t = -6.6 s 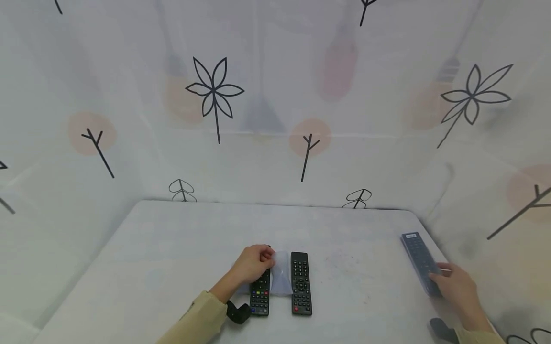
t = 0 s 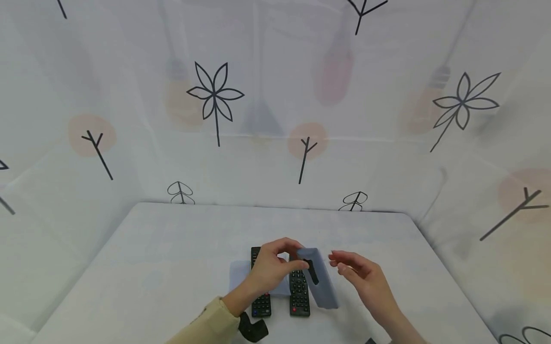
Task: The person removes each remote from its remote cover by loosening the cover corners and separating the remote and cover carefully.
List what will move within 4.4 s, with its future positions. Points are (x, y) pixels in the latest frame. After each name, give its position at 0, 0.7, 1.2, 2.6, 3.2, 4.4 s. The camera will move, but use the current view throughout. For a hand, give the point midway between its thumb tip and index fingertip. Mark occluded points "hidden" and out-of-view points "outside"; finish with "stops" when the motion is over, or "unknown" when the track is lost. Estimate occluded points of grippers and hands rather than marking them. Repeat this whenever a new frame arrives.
black remote control: (318, 277) (321, 284) (325, 285) (329, 283) stops
left hand: (315, 258) (325, 268) (336, 271) (341, 267) stops

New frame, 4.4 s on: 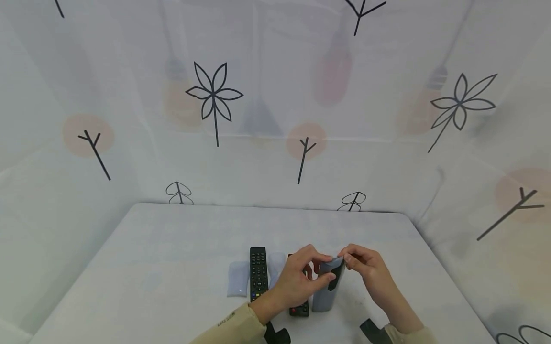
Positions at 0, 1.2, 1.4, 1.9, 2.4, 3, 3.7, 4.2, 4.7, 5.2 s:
left hand: (341, 269) (343, 274) (343, 274) (342, 272) (340, 269) (337, 266) (335, 264) stops

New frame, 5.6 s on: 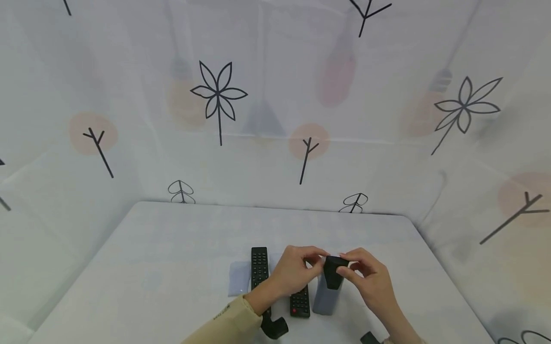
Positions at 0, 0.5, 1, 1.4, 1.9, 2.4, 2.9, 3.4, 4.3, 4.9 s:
left hand: (335, 260) (333, 260) (329, 265) (331, 274) (330, 276) (328, 277) (326, 281) (325, 287) (326, 298) (325, 298)
right hand: (347, 263) (350, 264) (351, 268) (351, 271) (350, 274) (348, 279) (347, 284) (346, 289) (347, 287) (357, 263)

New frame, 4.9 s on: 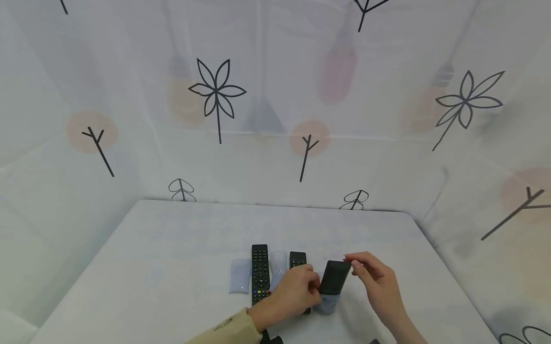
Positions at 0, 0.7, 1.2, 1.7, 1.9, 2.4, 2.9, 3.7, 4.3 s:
black remote control: (331, 286) (331, 285) (332, 284) (334, 282) (334, 282) (332, 283) (325, 279) (324, 265) (324, 261)
translucent blue remote cover: (327, 303) (328, 303) (328, 302) (327, 302) (326, 302) (322, 301) (312, 290) (300, 267) (301, 255)
left hand: (325, 295) (325, 296) (325, 295) (328, 289) (328, 284) (329, 271) (327, 268) (313, 250) (308, 247)

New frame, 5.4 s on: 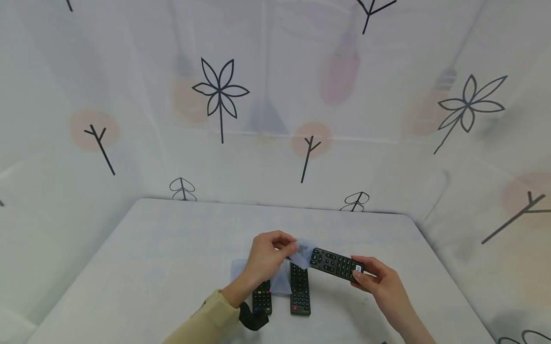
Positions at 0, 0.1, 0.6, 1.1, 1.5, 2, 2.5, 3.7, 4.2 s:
left hand: (305, 247) (304, 246) (300, 245) (298, 244) (297, 243) (294, 244) (293, 244) (288, 241) (289, 240)
right hand: (360, 266) (360, 266) (362, 266) (363, 266) (364, 267) (364, 269) (364, 271) (368, 273) (371, 274)

